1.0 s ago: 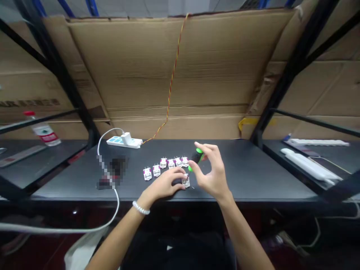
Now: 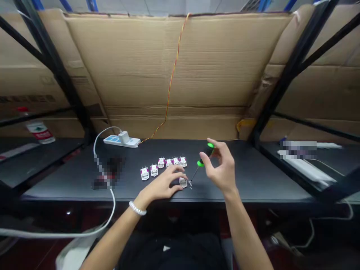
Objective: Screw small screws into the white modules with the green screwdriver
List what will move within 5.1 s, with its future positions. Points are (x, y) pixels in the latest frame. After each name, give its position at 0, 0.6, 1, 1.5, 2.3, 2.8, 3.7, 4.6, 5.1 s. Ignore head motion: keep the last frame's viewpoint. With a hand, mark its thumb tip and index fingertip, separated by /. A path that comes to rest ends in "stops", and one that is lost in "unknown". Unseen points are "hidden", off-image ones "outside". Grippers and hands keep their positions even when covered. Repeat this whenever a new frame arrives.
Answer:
green and black screwdriver: (203, 159) (204, 158) (217, 154) (223, 153) (232, 152) (231, 152) (210, 158) (198, 162) (195, 164)
small white and magenta module: (183, 182) (186, 184) (186, 187) (191, 178) (196, 167) (195, 165) (193, 164) stops
small white and magenta module: (183, 161) (183, 161) (183, 161) (183, 161) hidden hidden (186, 184) (183, 185) (183, 186)
left hand: (183, 187)/(189, 182) (182, 188)/(193, 185) (187, 190)/(195, 189) (191, 188)/(197, 190) (199, 171)/(202, 173) (195, 171)/(201, 169) (185, 187)/(191, 181) (185, 193)/(190, 182) (185, 193)/(189, 183)
right hand: (203, 153)/(206, 140) (205, 152)/(209, 140) (216, 150)/(224, 137) (223, 148)/(230, 136) (231, 147)/(241, 135) (232, 147)/(241, 135) (209, 154)/(214, 139) (195, 161)/(199, 146) (195, 164)/(195, 147)

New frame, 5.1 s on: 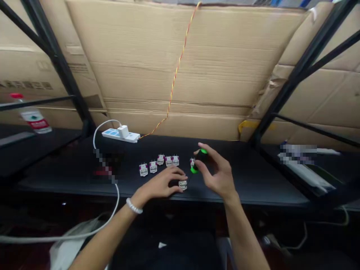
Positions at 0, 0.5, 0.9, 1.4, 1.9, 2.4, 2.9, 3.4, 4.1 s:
right hand: (196, 162)/(198, 145) (194, 162)/(197, 149) (197, 163)/(196, 151) (197, 157)/(200, 144) (199, 159)/(197, 146) (202, 161)/(198, 144) (199, 159)/(201, 144) (203, 160)/(200, 143) (206, 159)/(200, 141)

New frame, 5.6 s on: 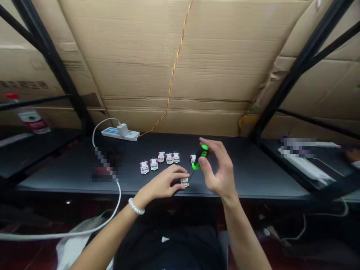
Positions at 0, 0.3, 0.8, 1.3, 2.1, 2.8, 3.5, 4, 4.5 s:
green and black screwdriver: (199, 160) (200, 160) (197, 160) (198, 159) (199, 160) (199, 159) (200, 159) (206, 160) (221, 156)
left hand: (185, 187)/(191, 179) (185, 187)/(191, 178) (185, 187)/(191, 179) (185, 187)/(191, 179) (186, 187)/(191, 181) (186, 187)/(189, 185) (188, 187)/(189, 185) (189, 182)/(189, 185) (189, 178)/(193, 180)
right hand: (201, 157)/(199, 140) (207, 156)/(204, 134) (199, 156)/(199, 137) (195, 159)/(198, 141) (199, 157)/(200, 138) (203, 158)/(202, 137) (201, 158)/(201, 137) (206, 158)/(209, 139) (223, 153)/(231, 134)

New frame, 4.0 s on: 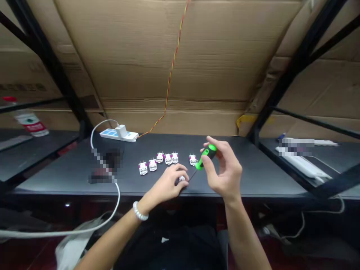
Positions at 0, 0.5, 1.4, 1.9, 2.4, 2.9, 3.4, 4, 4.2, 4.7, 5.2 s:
green and black screwdriver: (203, 160) (218, 156) (195, 160) (189, 161) (193, 162) (190, 161) (188, 161) (191, 160) stops
right hand: (204, 158)/(206, 139) (220, 153)/(227, 134) (192, 158)/(195, 140) (191, 161)/(191, 141) (192, 157)/(193, 145) (193, 160)/(189, 145) (191, 160)/(188, 144) (193, 157)/(191, 141) (194, 159)/(191, 142) (187, 162)/(190, 143) (194, 158)/(192, 141)

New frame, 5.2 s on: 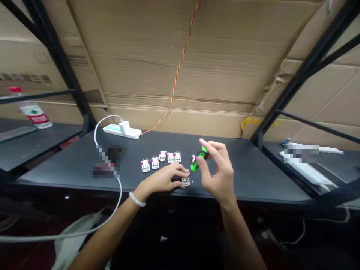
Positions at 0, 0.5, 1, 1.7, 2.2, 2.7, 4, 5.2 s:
green and black screwdriver: (197, 161) (195, 161) (196, 162) (196, 161) (196, 162) (196, 160) (198, 158) (215, 152)
right hand: (200, 159)/(199, 141) (200, 160)/(198, 139) (197, 160)/(198, 140) (198, 161)/(198, 141) (196, 159)/(198, 140) (200, 158)/(202, 136) (202, 157)/(204, 135) (218, 150)/(226, 130)

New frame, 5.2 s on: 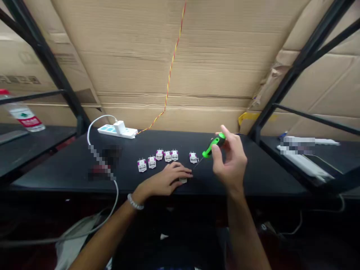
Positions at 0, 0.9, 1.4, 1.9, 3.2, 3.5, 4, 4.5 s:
green and black screwdriver: (210, 149) (227, 146) (233, 146) (233, 147) (233, 147) (234, 147) stops
small white and magenta module: (183, 179) (187, 178) (186, 181) (187, 174) (191, 180) (191, 178) (188, 170) (184, 166)
left hand: (182, 183)/(195, 179) (188, 178)/(194, 179) (186, 183)/(197, 181) (189, 177)/(195, 175) (192, 182)/(198, 181) (192, 180)/(197, 181) (189, 172)/(194, 174) (187, 168)/(192, 170)
right hand: (214, 147)/(221, 126) (230, 144)/(241, 124) (237, 143)/(246, 124) (236, 144)/(243, 125) (235, 145)/(242, 125) (237, 145)/(243, 126) stops

